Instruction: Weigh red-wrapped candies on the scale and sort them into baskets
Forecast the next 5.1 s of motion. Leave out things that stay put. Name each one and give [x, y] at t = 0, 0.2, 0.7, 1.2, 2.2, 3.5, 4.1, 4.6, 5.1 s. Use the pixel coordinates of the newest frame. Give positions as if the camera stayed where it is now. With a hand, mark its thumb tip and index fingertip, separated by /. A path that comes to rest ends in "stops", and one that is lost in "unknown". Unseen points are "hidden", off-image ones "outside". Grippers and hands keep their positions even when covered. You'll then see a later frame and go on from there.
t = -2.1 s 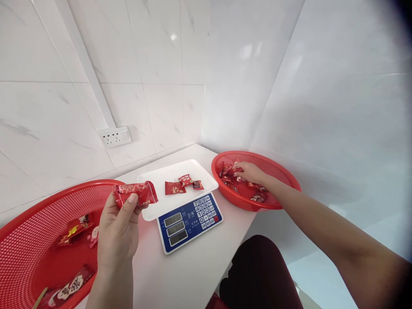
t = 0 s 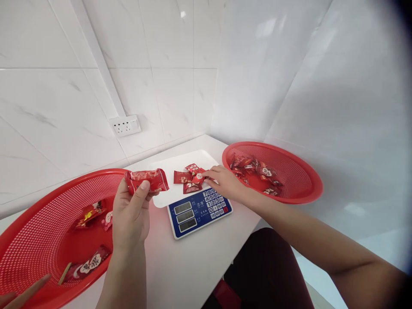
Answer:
large red candy packet with white stripes: [147, 181] [147, 181] [150, 178] [161, 182] [148, 181] [155, 183] [161, 182] [200, 203] [230, 230]
left hand: [146, 180]/[145, 175] [146, 180]/[144, 177] [140, 175]/[148, 177] [157, 177]/[160, 181] [147, 178]/[144, 179] [153, 178]/[155, 182] [158, 179]/[160, 180] [207, 204]/[206, 200] [243, 241]/[241, 227]
right hand: [206, 180]/[200, 177] [221, 195]/[216, 193] [237, 202]/[234, 208] [235, 203]/[233, 209] [260, 176]/[257, 173] [212, 232]/[219, 239] [212, 226]/[219, 233] [216, 238]/[213, 231] [221, 237]/[215, 232]

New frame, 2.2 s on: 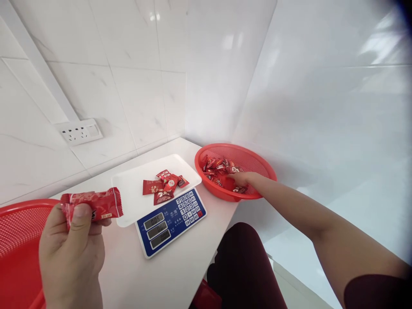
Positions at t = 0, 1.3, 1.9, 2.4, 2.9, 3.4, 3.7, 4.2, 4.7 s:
large red candy packet with white stripes: [92, 206] [105, 205] [113, 203] [166, 217] [203, 237] [198, 240] stops
handful of red candy packets: [157, 182] [157, 182] [157, 182] [157, 182] [157, 182] [157, 182] [164, 176] [167, 176] [114, 177]
left hand: [91, 202]/[87, 203] [99, 201]/[105, 203] [107, 200]/[113, 200] [173, 217]/[173, 212] [214, 248]/[212, 233] [168, 172]/[162, 166] [167, 171]/[164, 166] [175, 175]/[167, 172] [121, 167]/[110, 166]
right hand: [229, 177]/[227, 174] [186, 243]/[194, 248] [186, 236]/[194, 242] [189, 249]/[187, 242] [194, 247]/[188, 243] stops

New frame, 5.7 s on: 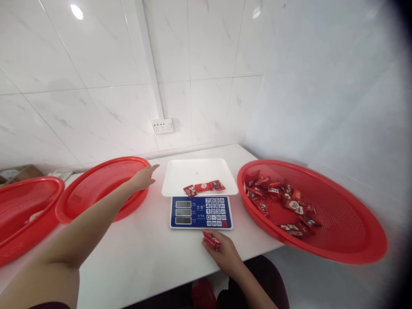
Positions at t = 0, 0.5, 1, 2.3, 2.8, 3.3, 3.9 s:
dark red candy packet: [190, 191] [190, 190] [160, 164] hidden hidden hidden hidden
small red and black candy: [218, 185] [218, 185] [218, 185] [218, 185] [221, 186] [178, 162] hidden
left hand: [154, 179]/[159, 165] [188, 192]/[194, 185] [162, 165]/[165, 163] [167, 169]/[171, 164] [213, 189]/[224, 184] [175, 165]/[180, 162] [210, 271]/[206, 267]

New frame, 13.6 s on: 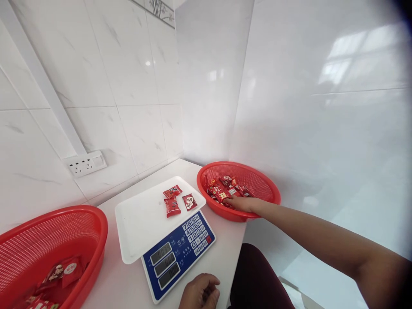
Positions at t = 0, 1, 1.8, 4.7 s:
red candy packet with gold square label: [222, 196] [219, 196] [195, 185] [183, 204]
right hand: [230, 208]/[225, 204] [225, 204]/[222, 204] [198, 177]/[197, 178] [232, 194]/[227, 192]

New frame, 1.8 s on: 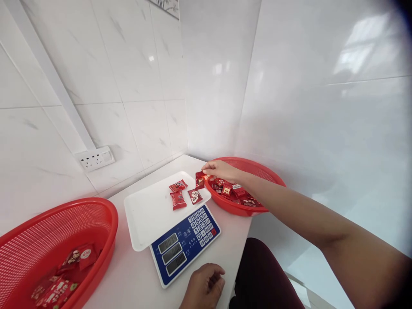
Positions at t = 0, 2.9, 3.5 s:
red candy packet with gold square label: [200, 179] [189, 197] [189, 197]
right hand: [204, 172]/[203, 172] [238, 189]/[233, 187] [186, 197]/[183, 183]

